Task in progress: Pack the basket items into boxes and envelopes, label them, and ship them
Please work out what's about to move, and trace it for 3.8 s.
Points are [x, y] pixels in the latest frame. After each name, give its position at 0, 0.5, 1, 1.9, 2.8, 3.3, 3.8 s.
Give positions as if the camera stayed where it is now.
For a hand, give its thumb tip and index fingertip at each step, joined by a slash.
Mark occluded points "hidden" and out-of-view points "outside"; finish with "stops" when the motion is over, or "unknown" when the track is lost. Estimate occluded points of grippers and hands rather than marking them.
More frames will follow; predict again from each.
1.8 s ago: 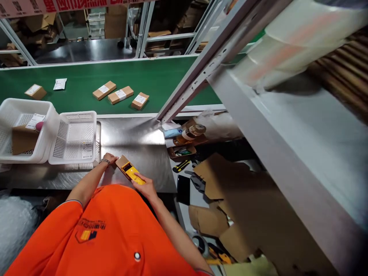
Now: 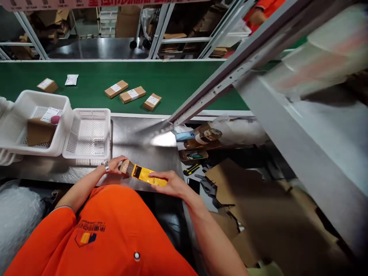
small brown cardboard box: [124, 166] [116, 167] [127, 169] [129, 160] [129, 153] [127, 150] [131, 148]
yellow tape dispenser: [148, 176] [129, 169] [145, 173] [157, 151] stops
white shipping label: [98, 147] [98, 147] [98, 147] [98, 147] [98, 147] [100, 136] [115, 147]
left hand: [124, 175]/[130, 162] [117, 174]/[122, 161] [118, 174]/[123, 162] [123, 169]/[125, 157] [99, 150]/[96, 147] [104, 141]/[104, 141] [121, 154]/[119, 154]
right hand: [152, 185]/[147, 177] [132, 176]/[129, 172] [150, 178]/[146, 174] [134, 162]/[134, 156] [127, 155]/[137, 151] [128, 149]/[131, 149] [124, 155]/[124, 160]

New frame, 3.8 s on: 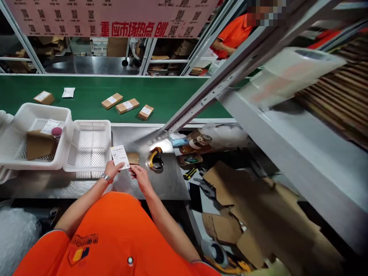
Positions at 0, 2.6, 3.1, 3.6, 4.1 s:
white shipping label: [120, 157] [161, 178] [168, 172] [131, 160] [132, 161]
left hand: [125, 163]/[123, 164] [161, 170]/[147, 168] [154, 172]/[157, 173] [122, 170]/[124, 174] [129, 163]/[131, 163]

